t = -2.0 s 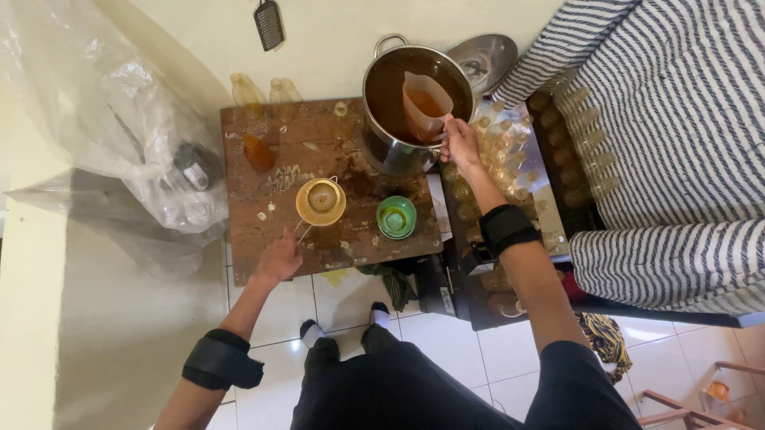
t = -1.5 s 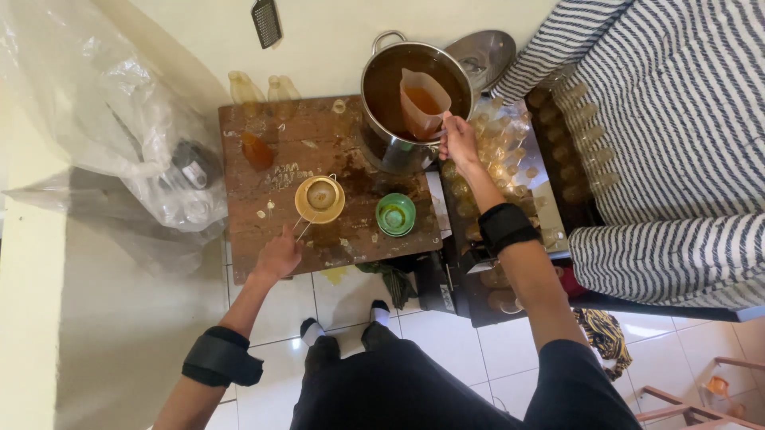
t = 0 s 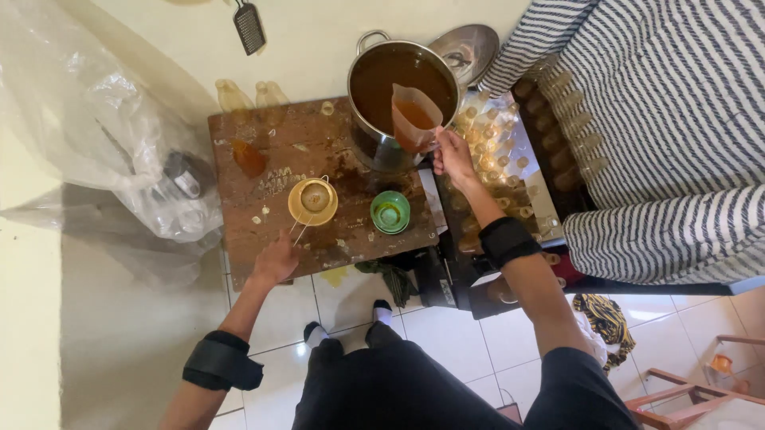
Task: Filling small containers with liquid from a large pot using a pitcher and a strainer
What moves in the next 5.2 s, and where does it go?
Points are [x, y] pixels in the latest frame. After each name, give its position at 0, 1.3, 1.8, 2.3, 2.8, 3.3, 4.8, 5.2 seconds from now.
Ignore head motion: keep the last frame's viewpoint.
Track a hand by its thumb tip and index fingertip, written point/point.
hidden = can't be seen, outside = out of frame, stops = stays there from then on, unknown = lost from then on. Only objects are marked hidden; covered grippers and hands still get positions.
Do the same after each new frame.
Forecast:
translucent plastic pitcher: [415, 119] [359, 185] [354, 191] [353, 187] stops
right hand: [440, 128]/[438, 144] [392, 176]/[400, 189] [386, 179]/[393, 192] [379, 172]/[385, 185] [378, 172]/[384, 181] stops

